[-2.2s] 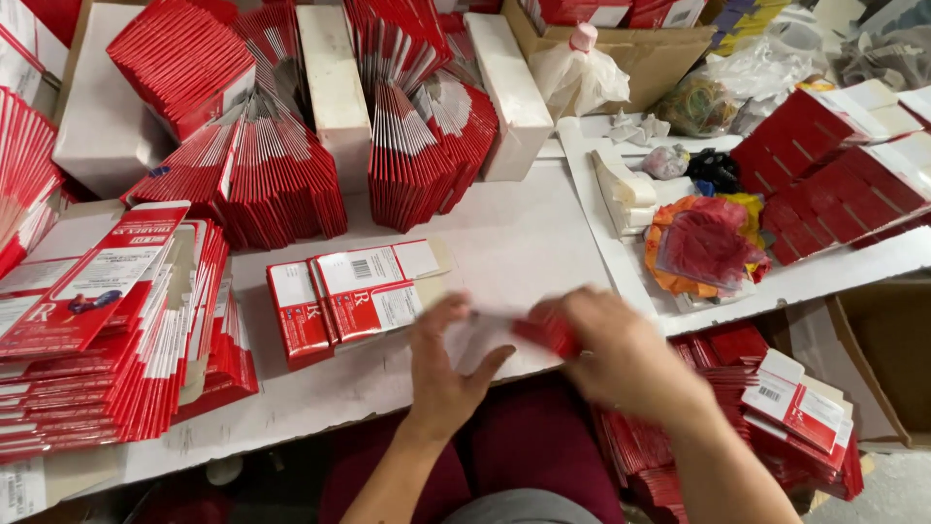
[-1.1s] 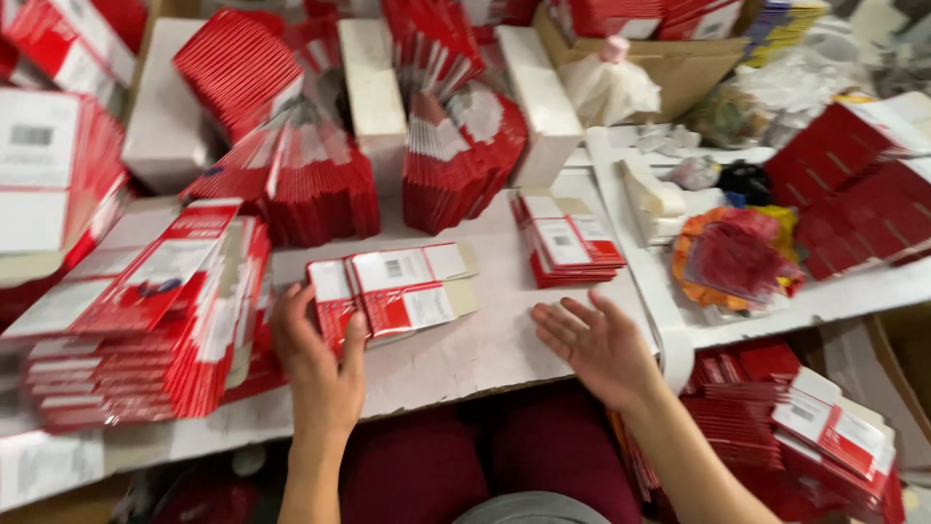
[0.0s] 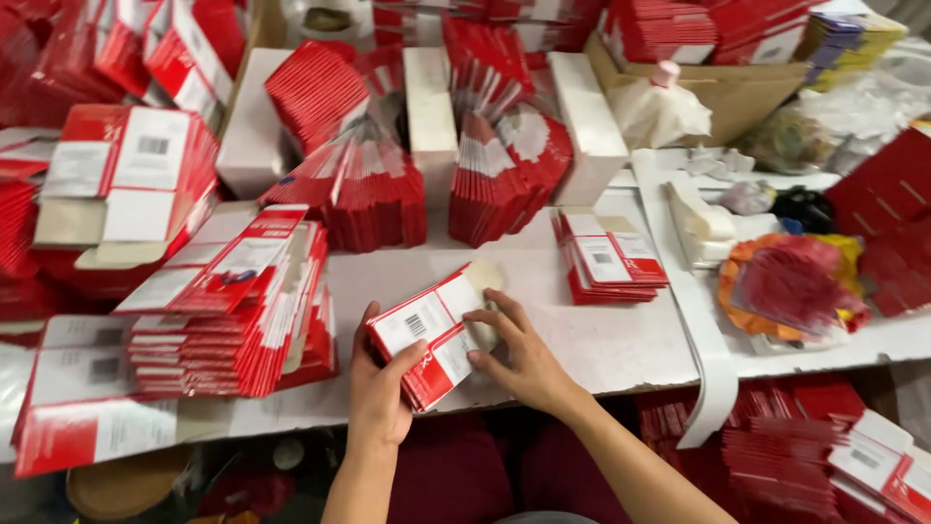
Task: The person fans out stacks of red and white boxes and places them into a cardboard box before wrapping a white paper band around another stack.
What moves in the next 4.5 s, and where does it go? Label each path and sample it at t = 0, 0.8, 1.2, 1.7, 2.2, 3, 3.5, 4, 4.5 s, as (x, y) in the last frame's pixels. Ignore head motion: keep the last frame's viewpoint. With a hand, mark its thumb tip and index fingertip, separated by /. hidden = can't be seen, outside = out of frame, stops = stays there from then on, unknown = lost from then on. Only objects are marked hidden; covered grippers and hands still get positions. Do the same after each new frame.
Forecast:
stack of flat red and white boxes: (436, 335) (497, 337) (491, 336) (492, 337) (491, 334) (485, 338) (486, 340) (476, 335) (459, 311)
left hand: (420, 345)/(379, 306) (475, 367)/(432, 288) (476, 368)/(435, 290) (475, 374)/(426, 288) (475, 371)/(425, 287) (469, 371)/(423, 289) (465, 372)/(425, 288) (463, 393)/(442, 307) (420, 341)/(418, 313)
right hand: (473, 356)/(469, 316) (523, 365)/(578, 314) (472, 374)/(456, 360) (466, 382)/(457, 377) (464, 385)/(445, 348) (458, 385)/(442, 354) (455, 385)/(439, 337) (474, 390)/(455, 337) (537, 352)/(523, 310)

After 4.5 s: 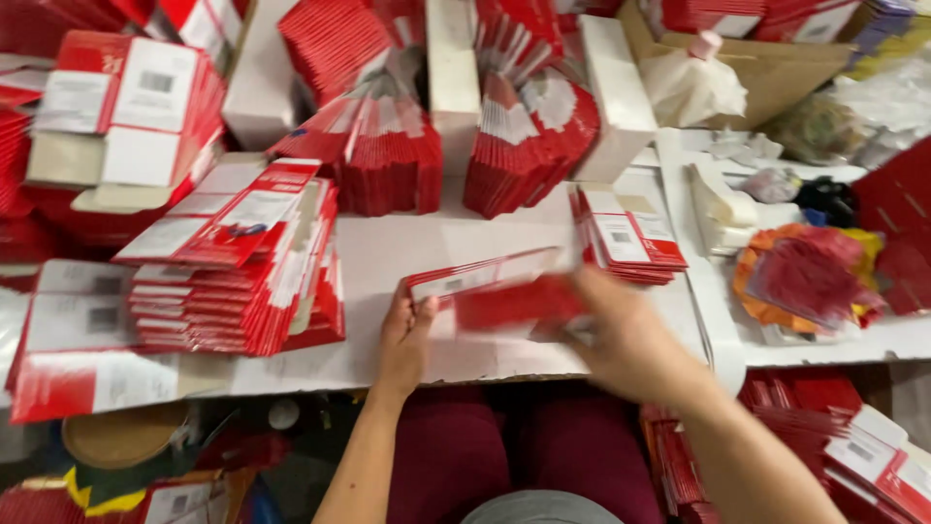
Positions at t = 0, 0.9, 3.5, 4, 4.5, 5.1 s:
stack of flat red and white boxes: (480, 275) (507, 272) hidden hidden (576, 280) (525, 300)
stack of flat red and white boxes: (521, 304) (632, 200) hidden hidden hidden (673, 203)
left hand: (438, 302)/(436, 274) (461, 296)/(453, 266) outside outside outside unknown
right hand: (564, 320)/(554, 277) (603, 216)/(629, 159) unknown

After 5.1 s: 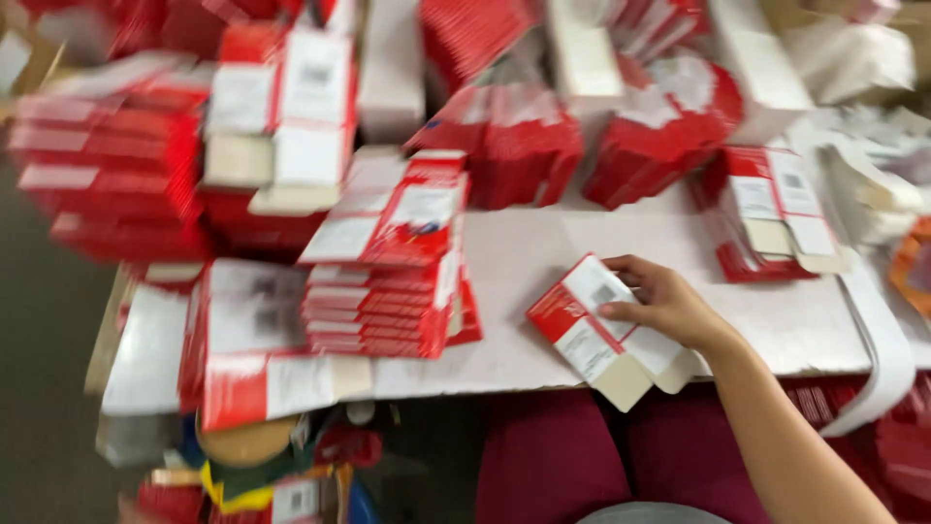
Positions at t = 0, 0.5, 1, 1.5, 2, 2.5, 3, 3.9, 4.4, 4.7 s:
stack of flat red and white boxes: (608, 329) (618, 337) (707, 372) (708, 371) (746, 315) hidden hidden hidden hidden hidden
stack of flat red and white boxes: hidden hidden (287, 392) (604, 294) (577, 299) (608, 302) (622, 308) (627, 313) (643, 300) (648, 300)
right hand: (603, 308)/(602, 265) (613, 322)/(604, 276) (729, 371)/(719, 340) (736, 379)/(727, 354) (727, 355)/(766, 354) (654, 338)/(695, 306) (666, 326)/(741, 252) (656, 347)/(711, 273) (635, 369)/(652, 347) (642, 359)/(650, 345)

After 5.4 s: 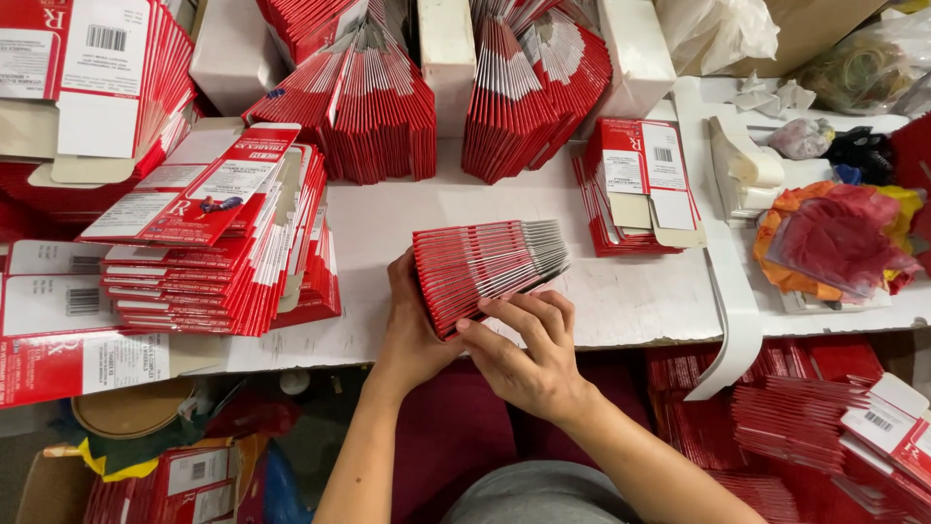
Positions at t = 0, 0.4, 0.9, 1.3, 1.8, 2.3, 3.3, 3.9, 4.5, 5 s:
stack of flat red and white boxes: (484, 268) (488, 275) (489, 274) (492, 275) (492, 276) (492, 276) (485, 269) (457, 261) (457, 261) (481, 284)
stack of flat red and white boxes: hidden hidden hidden hidden hidden hidden hidden (640, 266) (647, 188) (634, 164)
left hand: (489, 328)/(420, 242) (492, 321)/(427, 240) (488, 321)/(422, 242) (486, 321)/(431, 244) (485, 320)/(436, 246) (490, 324)/(439, 247) (431, 329)/(424, 255) (446, 307)/(426, 264) (444, 304)/(427, 265) (466, 318)/(421, 253)
right hand: (472, 336)/(459, 322) (468, 347)/(475, 346) (467, 346)/(468, 342) (468, 349)/(454, 318) (467, 345)/(459, 327) (464, 348)/(445, 311) (465, 359)/(445, 315) (689, 301)/(694, 265) (657, 239)/(690, 199) (527, 309)/(538, 276)

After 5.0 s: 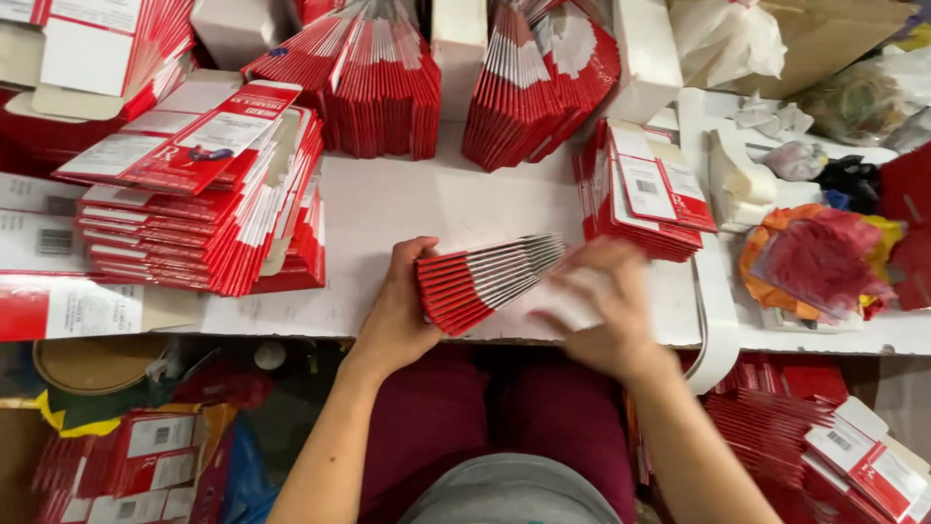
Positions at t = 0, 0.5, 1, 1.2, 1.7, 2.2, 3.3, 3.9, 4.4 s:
stack of flat red and white boxes: (484, 281) (482, 266) (482, 272) (483, 272) (484, 274) (483, 276) (493, 279) (470, 270) (445, 236)
left hand: (464, 313)/(428, 241) (455, 308)/(427, 237) (449, 309)/(425, 238) (447, 309)/(425, 237) (444, 317)/(429, 232) (446, 316)/(429, 234) (457, 335)/(450, 257) (426, 266)/(430, 245) (403, 258)/(407, 257)
right hand: (529, 312)/(548, 279) (451, 318)/(445, 308) (454, 317)/(457, 320) (454, 322)/(455, 327) (455, 327)/(444, 305) (454, 323)/(447, 307) (461, 323)/(452, 277) (497, 303)/(439, 268) (550, 280)/(535, 198)

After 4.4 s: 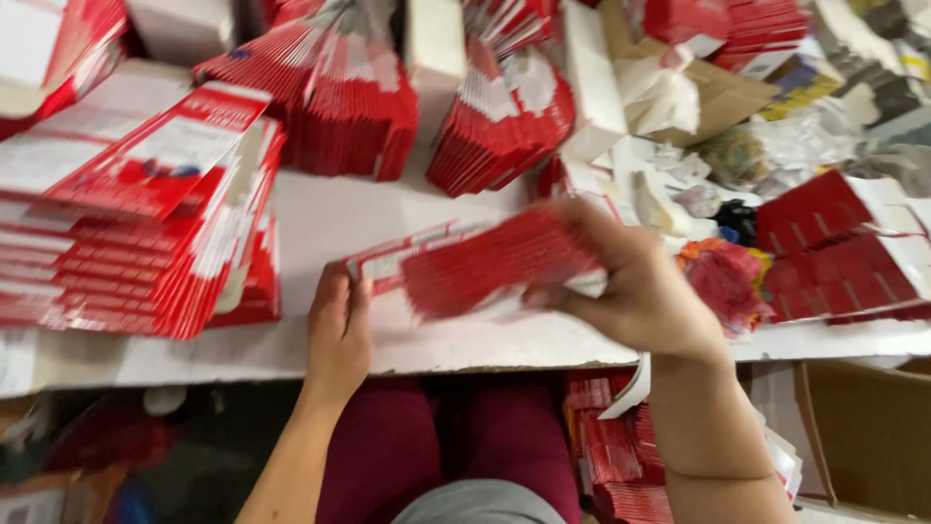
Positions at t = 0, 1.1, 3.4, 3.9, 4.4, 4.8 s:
stack of flat red and white boxes: (407, 255) (429, 276) hidden hidden (482, 314) (489, 295)
stack of flat red and white boxes: (498, 262) (578, 215) hidden hidden hidden (611, 192)
stack of flat red and white boxes: hidden hidden outside outside outside (286, 433)
left hand: (362, 278)/(364, 277) (369, 289)/(377, 281) outside outside outside (190, 483)/(156, 389)
right hand: (540, 306)/(529, 224) (525, 185)/(579, 138) unknown

